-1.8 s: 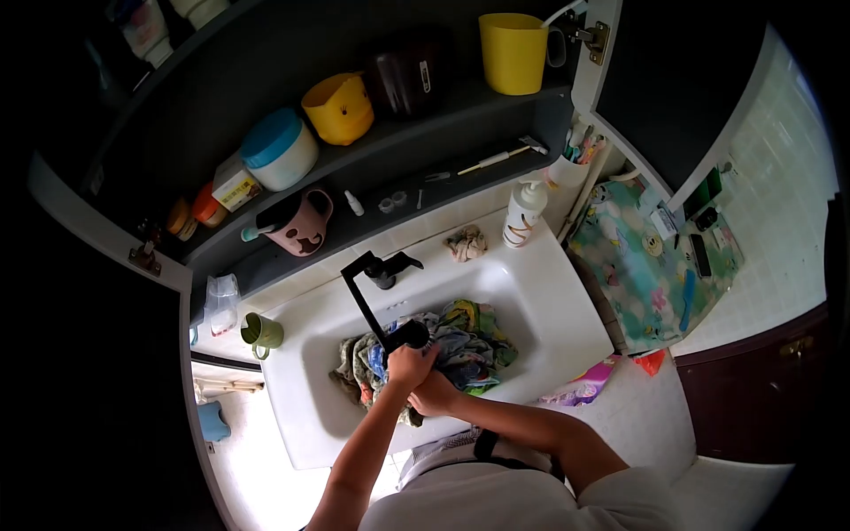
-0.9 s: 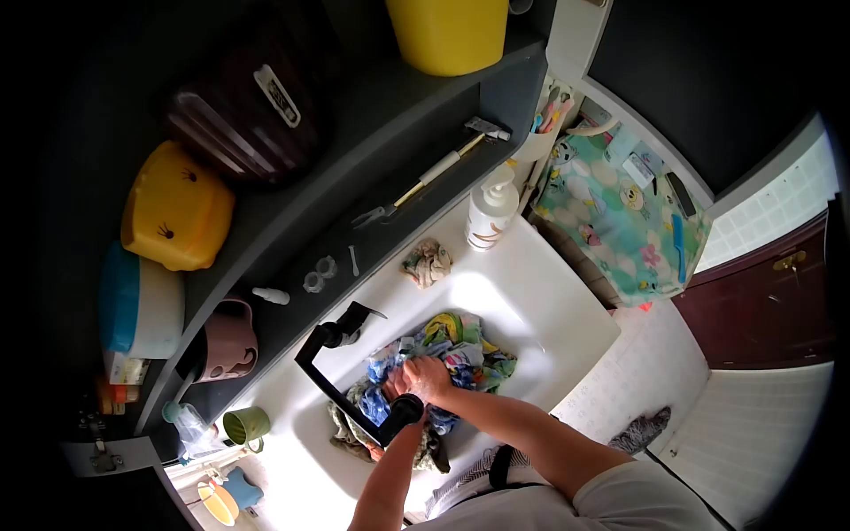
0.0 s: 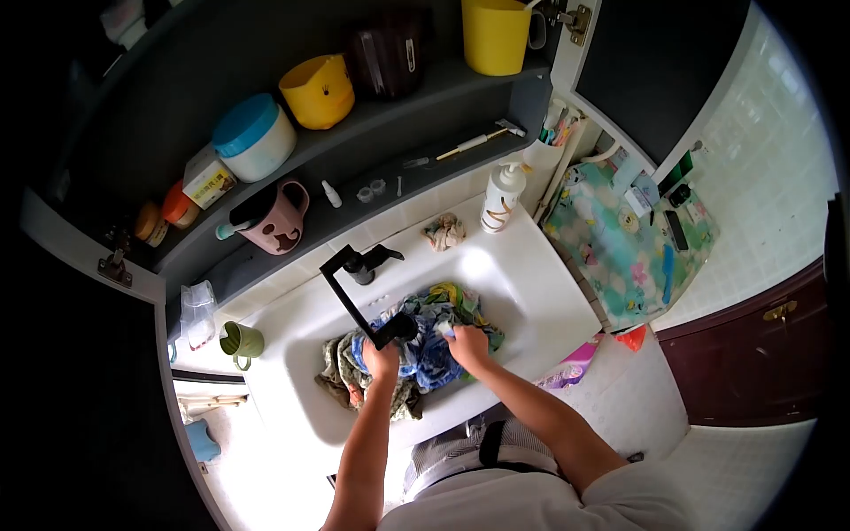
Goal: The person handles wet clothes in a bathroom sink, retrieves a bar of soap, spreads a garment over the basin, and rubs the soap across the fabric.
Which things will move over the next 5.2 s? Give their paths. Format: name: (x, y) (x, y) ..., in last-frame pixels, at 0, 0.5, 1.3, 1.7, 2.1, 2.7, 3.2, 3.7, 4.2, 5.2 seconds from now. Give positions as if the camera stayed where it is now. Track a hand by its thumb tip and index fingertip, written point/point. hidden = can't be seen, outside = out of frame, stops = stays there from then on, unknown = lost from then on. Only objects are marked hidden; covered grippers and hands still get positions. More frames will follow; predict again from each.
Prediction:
green leopard-print garment: (351, 372) (351, 372) (351, 372) (351, 372) (355, 378) (351, 386) (419, 370) (422, 355) (418, 357) (410, 375)
blue and white patterned garment: (422, 348) (409, 355) (413, 334) (417, 335) (355, 363) stops
left hand: (386, 338)/(385, 336) (375, 406)/(376, 402) (425, 366)/(416, 381) (421, 372)/(412, 377) (381, 405)/(382, 399) (380, 400)/(386, 397) (351, 390)/(351, 387) (412, 394)/(385, 394) (387, 390)/(375, 388) (363, 370)/(371, 359)
right hand: (443, 336)/(456, 338) (444, 377)/(452, 363) (417, 345)/(435, 362) (422, 345)/(434, 349) (377, 402)/(412, 407) (403, 424)/(395, 405) (503, 287)/(499, 279) (483, 319)/(481, 294) (462, 336)/(449, 326) (407, 318)/(406, 322)

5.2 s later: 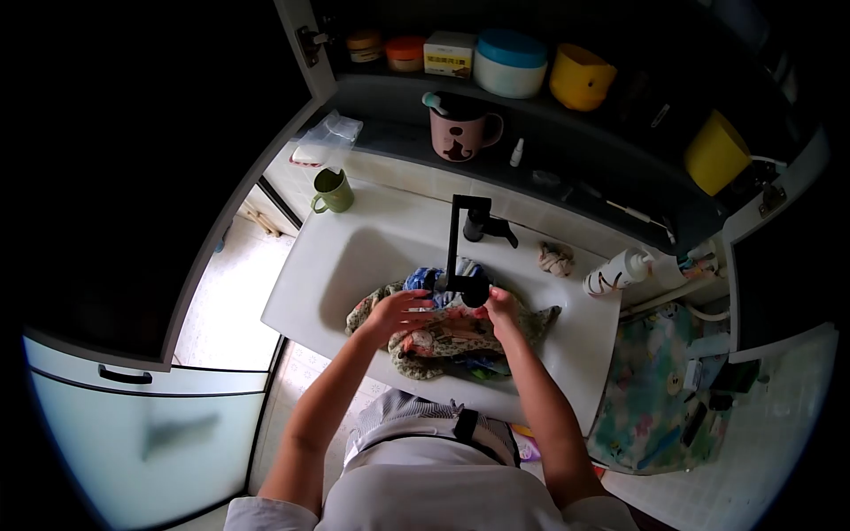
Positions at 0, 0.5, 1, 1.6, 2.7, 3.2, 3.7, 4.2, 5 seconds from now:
left hand: (414, 294)/(425, 293) (381, 290)/(385, 287) (368, 297)/(371, 292) (333, 257)/(332, 247) (310, 179)/(301, 167) (316, 175)/(305, 157) (318, 173)/(315, 157) (317, 178)/(322, 169) (379, 300)/(374, 274)
right hand: (477, 291)/(474, 293) (458, 299)/(459, 295) (410, 323)/(422, 323) (338, 269)/(342, 249) (311, 184)/(323, 155) (310, 178)/(316, 155) (308, 172)/(308, 161) (342, 173)/(342, 167) (408, 295)/(403, 288)

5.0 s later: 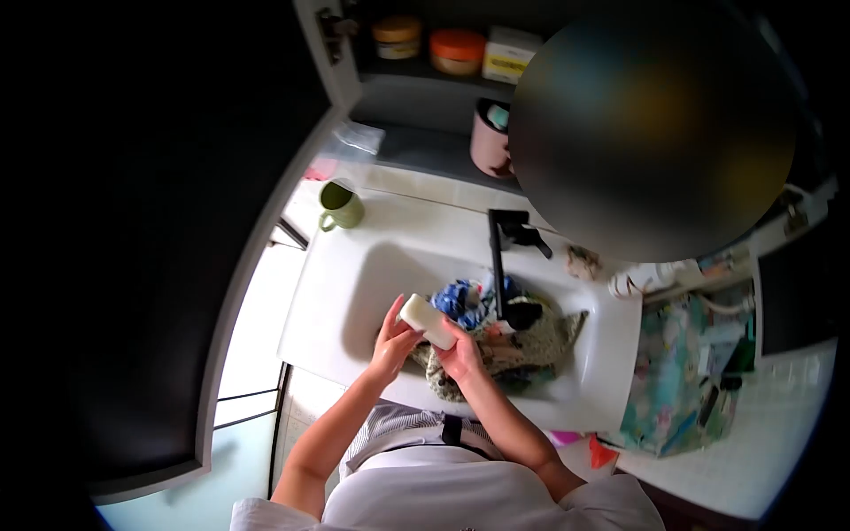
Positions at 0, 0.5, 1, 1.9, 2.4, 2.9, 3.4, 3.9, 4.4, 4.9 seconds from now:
green leopard-print garment: (505, 353) (505, 353) (505, 353) (538, 357) (556, 363) (530, 358) (536, 361) (514, 358) (506, 349) (516, 355)
white bar of soap: (428, 321) (500, 331) (502, 337) (572, 340) (563, 344) (538, 342) (569, 335) (532, 340) (503, 368) (537, 332)
left hand: (417, 331)/(404, 300) (489, 304)/(496, 300) (507, 307)/(502, 294) (533, 343)/(529, 353) (552, 319)/(563, 321) (519, 327)/(529, 328) (539, 377)/(523, 347) (503, 355)/(510, 348) (490, 345)/(504, 347) (499, 344)/(509, 343)
right hand: (446, 320)/(438, 312) (523, 325)/(508, 318) (512, 315)/(497, 315) (587, 319)/(564, 321) (551, 354)/(572, 330) (530, 347)/(544, 325) (563, 321)/(568, 303) (526, 338)/(528, 331) (501, 372)/(499, 359) (528, 333)/(531, 305)

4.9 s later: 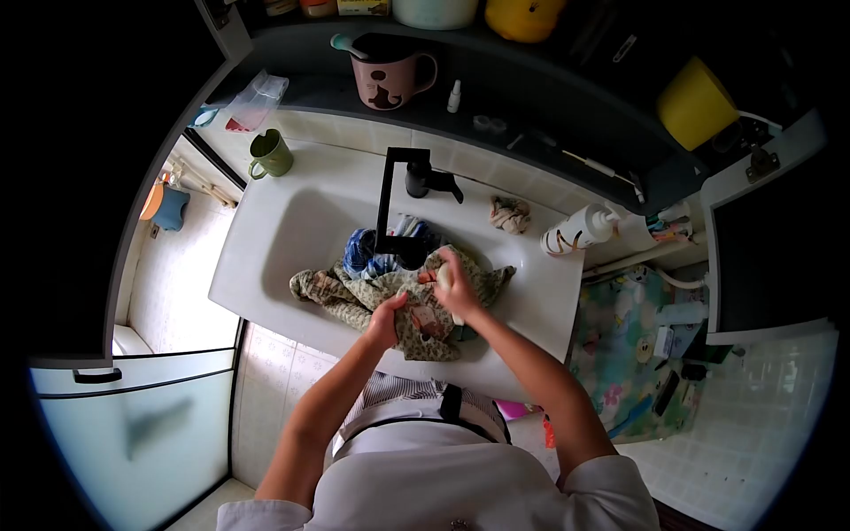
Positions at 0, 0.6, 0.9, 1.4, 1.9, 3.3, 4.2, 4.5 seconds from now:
green leopard-print garment: (412, 300) (402, 293) (397, 294) (392, 296) (386, 294) (386, 298) (380, 301) (384, 292)
white bar of soap: (446, 281) (465, 260) (432, 257) (407, 273) (427, 304) hidden (378, 289) (370, 296)
left hand: (404, 291)/(418, 292) (383, 253)/(380, 246) (379, 313)/(370, 327) (364, 287)/(352, 287) (370, 307)/(392, 308) (371, 303)/(376, 272) (344, 295)/(356, 276) (346, 294)/(354, 271)
right hand: (437, 282)/(439, 251) (453, 244)/(464, 214) (409, 260)/(437, 237) (400, 281)/(422, 263) (413, 289)/(420, 298) (417, 275)/(430, 249) (371, 305)/(395, 282) (362, 307)/(385, 286)

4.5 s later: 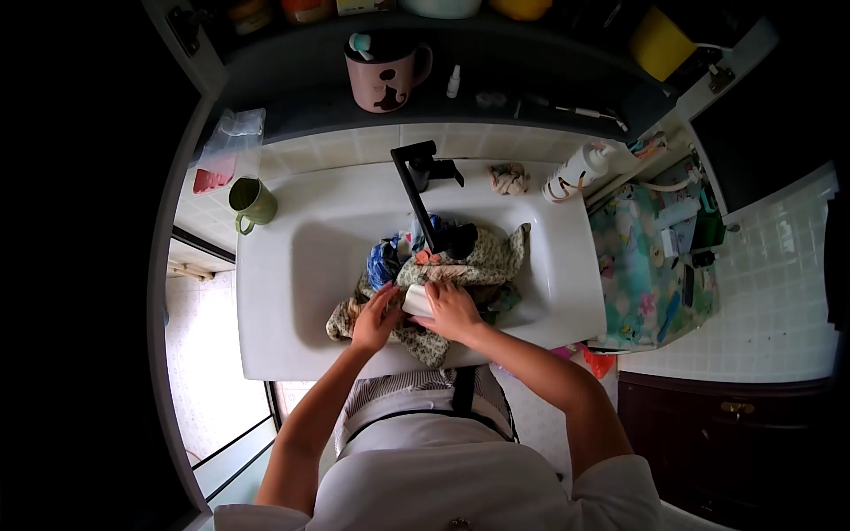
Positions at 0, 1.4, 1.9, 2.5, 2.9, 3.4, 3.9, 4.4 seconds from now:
green leopard-print garment: (432, 292) (451, 297) (446, 288) (427, 296) (427, 299) (426, 295) (426, 295) (443, 289)
white bar of soap: (421, 301) (452, 278) (379, 285) (367, 285) (370, 294) (373, 296) (448, 284) (495, 248)
left hand: (396, 310)/(395, 284) (454, 290)/(447, 270) (382, 294)/(384, 286) (373, 292)/(373, 281) (375, 302)/(374, 293) (379, 302)/(377, 295) (447, 310)/(442, 297) (478, 317)/(458, 281)
right hand: (417, 316)/(432, 286) (480, 254)/(464, 265) (416, 336)/(413, 297) (433, 268)/(445, 248) (439, 283)/(437, 259) (425, 279)/(427, 249) (440, 297)/(444, 291) (479, 255)/(492, 251)

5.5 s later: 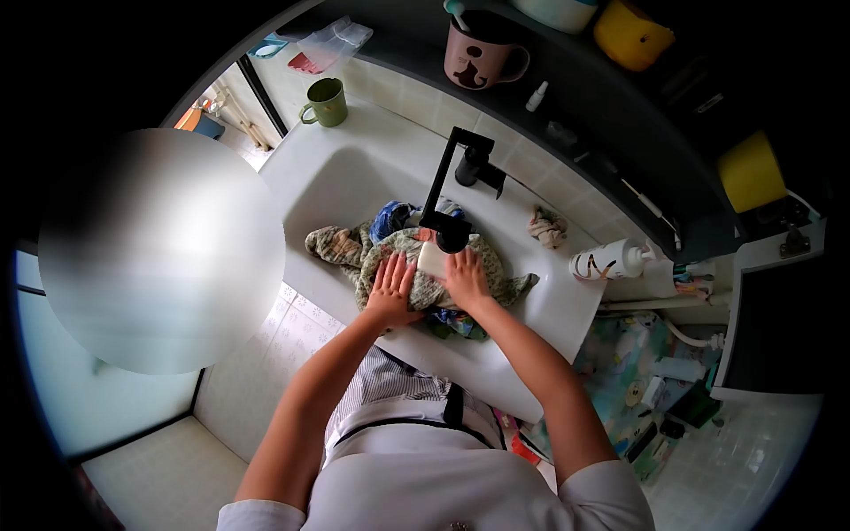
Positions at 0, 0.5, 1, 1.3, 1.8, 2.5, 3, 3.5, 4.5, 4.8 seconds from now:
green leopard-print garment: (418, 272) (421, 274) (417, 273) (417, 277) (439, 294) (475, 314) (453, 323) (432, 302) (396, 272) (402, 277)
white bar of soap: (436, 262) (489, 243) (468, 271) (503, 316) (565, 302) (631, 341) (612, 338) (515, 321) (387, 349) (418, 318)
left hand: (421, 315)/(411, 262) (420, 315)/(411, 261) (397, 303)/(406, 281) (461, 324)/(473, 304) (443, 346)/(455, 343) (399, 265)/(403, 275) (439, 317)/(446, 314) (380, 243)/(368, 220) (289, 221)/(281, 236) (349, 198)/(339, 193)
right hand: (435, 276)/(452, 254) (492, 260)/(502, 238) (474, 283)/(480, 269) (478, 327)/(478, 315) (551, 311)/(545, 291) (619, 352)/(621, 327) (600, 332)/(599, 319) (522, 342)/(535, 327) (408, 352)/(402, 329) (406, 337)/(415, 325)

